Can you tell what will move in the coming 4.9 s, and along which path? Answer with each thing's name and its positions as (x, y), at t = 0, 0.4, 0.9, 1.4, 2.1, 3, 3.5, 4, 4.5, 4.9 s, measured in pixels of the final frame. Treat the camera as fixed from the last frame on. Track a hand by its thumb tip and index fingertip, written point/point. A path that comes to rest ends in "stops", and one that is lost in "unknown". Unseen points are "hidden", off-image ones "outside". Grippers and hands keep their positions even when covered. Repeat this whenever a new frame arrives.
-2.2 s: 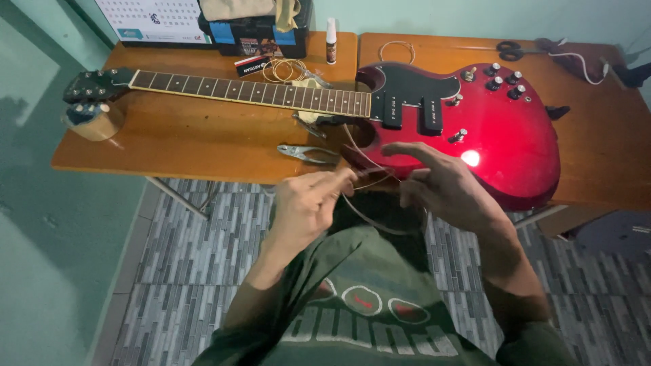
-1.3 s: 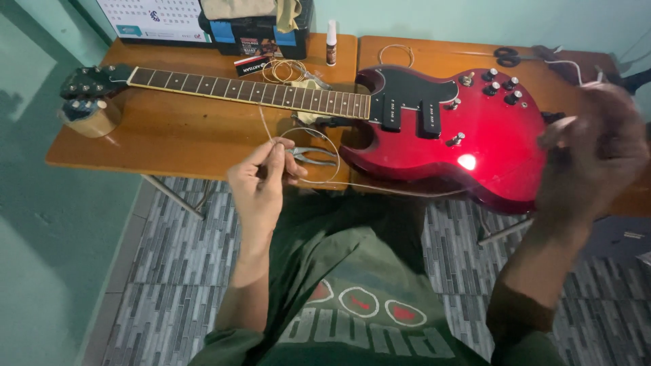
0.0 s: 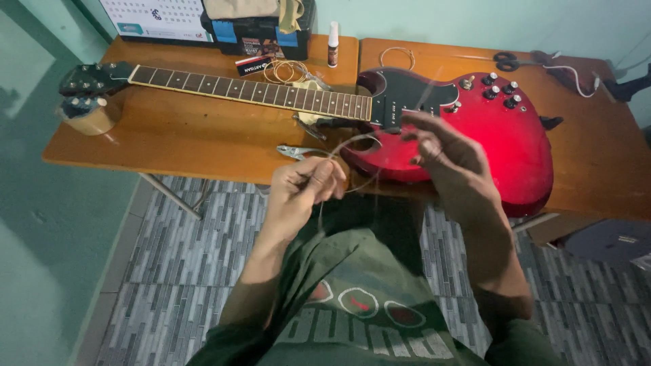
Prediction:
metal guitar string: (354, 168) (321, 155) (354, 180) (370, 185) (338, 168) (452, 158) (426, 181) (390, 215) (356, 195) (341, 179)
left hand: (330, 163)/(347, 178) (288, 149)/(304, 163) (327, 163)/(335, 171) (339, 168)/(347, 164) (300, 151)/(313, 152) (339, 187)/(346, 180) (334, 204)/(386, 220) (364, 248)/(377, 236) (324, 188)/(338, 180) (312, 169)/(318, 149)
right hand: (422, 142)/(406, 118) (532, 114)/(553, 93) (397, 199)/(387, 185) (380, 200)/(363, 198) (455, 137)/(460, 97) (449, 148)/(464, 135) (521, 98)/(575, 89) (549, 75)/(599, 83) (634, 72)/(647, 81) (496, 100)/(494, 106)

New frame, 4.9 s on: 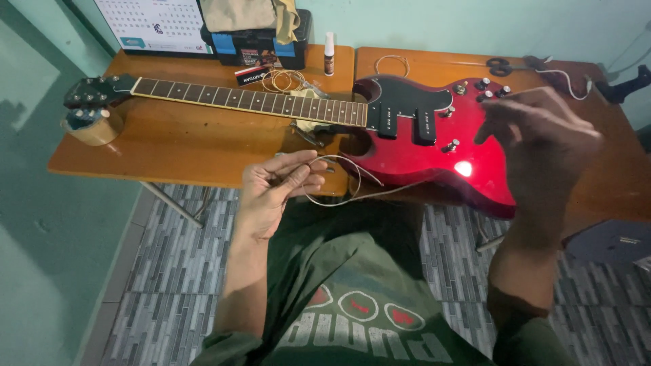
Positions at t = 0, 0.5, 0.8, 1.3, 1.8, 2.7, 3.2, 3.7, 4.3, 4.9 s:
metal guitar string: (337, 182) (347, 192) (344, 200) (365, 200) (364, 183) (350, 173) (340, 159) (363, 188) (373, 177) (363, 165)
left hand: (309, 173)/(315, 154) (322, 172)/(324, 157) (337, 169)/(337, 158) (345, 177)/(358, 179) (345, 175)/(346, 154) (334, 180)/(342, 172) (321, 165)/(328, 159) (346, 178)/(355, 178) (336, 185)/(354, 168) (353, 173)/(359, 177)
right hand: (485, 103)/(483, 108) (415, 188)/(404, 183) (409, 163)/(402, 156) (378, 194)/(359, 183) (382, 185)/(373, 180) (496, 96)/(501, 81) (499, 101)/(482, 106) (392, 180)/(378, 149) (399, 193)/(387, 181) (412, 128)/(404, 110)

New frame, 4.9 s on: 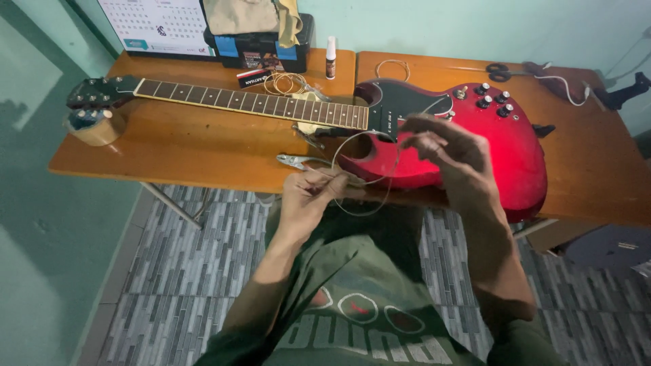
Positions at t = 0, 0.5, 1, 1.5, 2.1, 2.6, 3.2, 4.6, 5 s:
metal guitar string: (365, 168) (346, 154) (376, 185) (366, 160) (346, 151) (374, 175) (352, 150) (357, 152) (362, 183)
left hand: (355, 176)/(361, 180) (330, 165)/(344, 171) (348, 179)/(359, 183) (350, 173)/(355, 174) (328, 160)/(341, 168) (334, 179)/(341, 175) (338, 173)/(346, 183) (341, 168)/(348, 172) (346, 169)/(342, 141)
right hand: (414, 132)/(406, 115) (479, 113)/(477, 108) (396, 181)/(384, 166) (394, 157)/(383, 146) (421, 136)/(421, 126) (389, 167)/(392, 141) (425, 123)/(414, 110) (413, 131)/(398, 119) (381, 173)/(376, 134)

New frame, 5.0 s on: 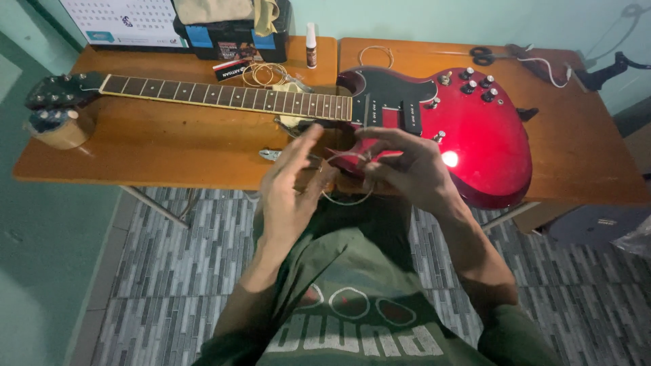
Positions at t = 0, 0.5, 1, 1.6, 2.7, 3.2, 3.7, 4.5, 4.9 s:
metal guitar string: (347, 179) (352, 193) (357, 192) (342, 189) (342, 192) (360, 217) (362, 212) (368, 192) (346, 185)
left hand: (329, 165)/(324, 136) (344, 175)/(347, 167) (349, 188)/(346, 177) (332, 159)/(328, 161) (329, 178)/(339, 166) (338, 201)/(344, 195) (354, 208)/(334, 199) (350, 205)/(349, 193) (332, 168)/(326, 169)
right hand: (366, 168)/(359, 127) (359, 170)/(346, 182) (356, 178)/(346, 176) (350, 183)/(348, 166) (364, 178)/(353, 167) (356, 185)/(350, 189) (352, 184)/(345, 184) (370, 165)/(361, 158) (344, 181)/(338, 170)

